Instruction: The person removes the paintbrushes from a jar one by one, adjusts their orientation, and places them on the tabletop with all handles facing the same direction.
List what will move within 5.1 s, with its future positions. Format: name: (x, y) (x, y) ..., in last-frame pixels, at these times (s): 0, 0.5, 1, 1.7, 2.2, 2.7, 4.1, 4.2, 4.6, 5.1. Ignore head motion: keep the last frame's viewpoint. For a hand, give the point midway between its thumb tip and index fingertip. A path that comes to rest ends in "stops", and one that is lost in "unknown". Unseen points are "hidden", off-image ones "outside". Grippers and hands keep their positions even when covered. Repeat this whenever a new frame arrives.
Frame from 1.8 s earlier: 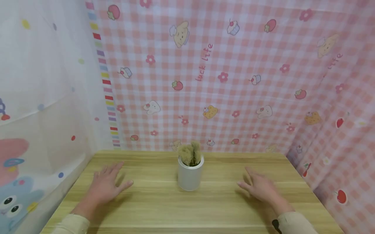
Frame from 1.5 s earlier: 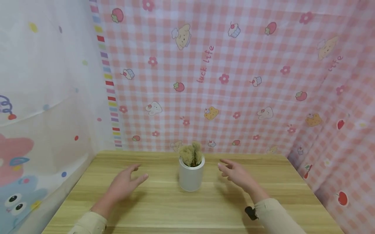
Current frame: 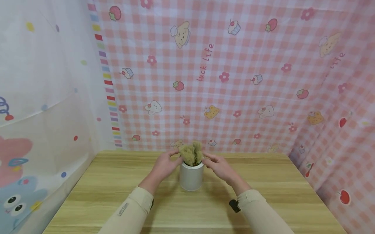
yellow-handled paintbrush: hidden (188, 159) (188, 158) (186, 153) (181, 145) (161, 144) (130, 203) (129, 203) (131, 204) (154, 206)
left hand: (182, 151) (183, 152) (183, 149) (179, 139) (172, 130) (151, 129) (134, 177) (134, 177) (135, 179) (157, 179)

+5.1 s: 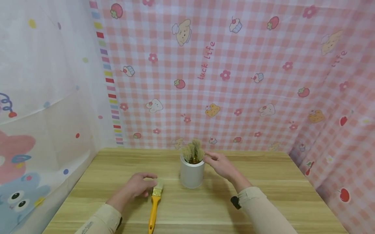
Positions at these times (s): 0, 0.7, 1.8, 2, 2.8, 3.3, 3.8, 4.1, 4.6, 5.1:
yellow-handled paintbrush: (155, 203) (174, 204) stops
yellow-handled paintbrush: hidden hidden hidden hidden (187, 154) (188, 154) (187, 152) (184, 145) (171, 135) (155, 153)
left hand: (158, 177) (169, 180) (184, 154) (185, 153) (184, 148) (184, 144) (181, 137) (176, 131) (156, 121) (145, 136)

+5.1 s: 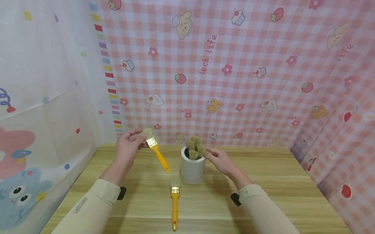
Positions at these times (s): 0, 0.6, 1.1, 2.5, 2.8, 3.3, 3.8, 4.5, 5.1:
yellow-handled paintbrush: (156, 150) (159, 185) (163, 198) (164, 200) stops
left hand: (145, 132) (157, 162) (161, 174) (163, 178) (163, 177) (165, 170) (174, 159) (187, 151) (192, 151)

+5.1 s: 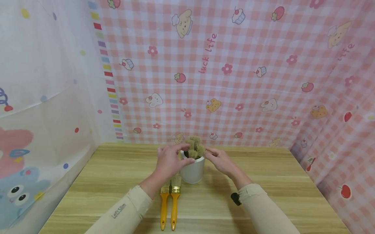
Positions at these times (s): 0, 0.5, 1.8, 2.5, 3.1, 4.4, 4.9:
narrow yellow-handled paintbrush: (193, 155) (193, 155) (193, 152) (191, 148) (168, 142) (154, 201) (153, 201)
left hand: (191, 151) (194, 152) (191, 144) (187, 131) (161, 124) (158, 178) (156, 178)

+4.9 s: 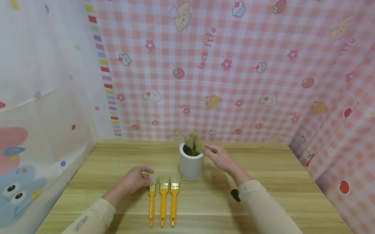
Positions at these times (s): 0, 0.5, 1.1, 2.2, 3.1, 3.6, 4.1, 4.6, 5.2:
yellow-handled paintbrush: hidden hidden hidden (189, 145) (188, 145) (188, 146) (188, 147) (169, 136) (138, 186)
left hand: (155, 175) (154, 177) (154, 176) (185, 142) (187, 142) (187, 146) (185, 134) (163, 117) (145, 163)

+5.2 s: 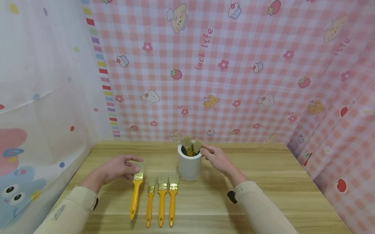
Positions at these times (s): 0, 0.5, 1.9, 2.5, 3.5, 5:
yellow-handled paintbrush: (137, 187) (137, 198) (141, 199) stops
left hand: (143, 164) (143, 174) (143, 176) (141, 166) (166, 130) (190, 139)

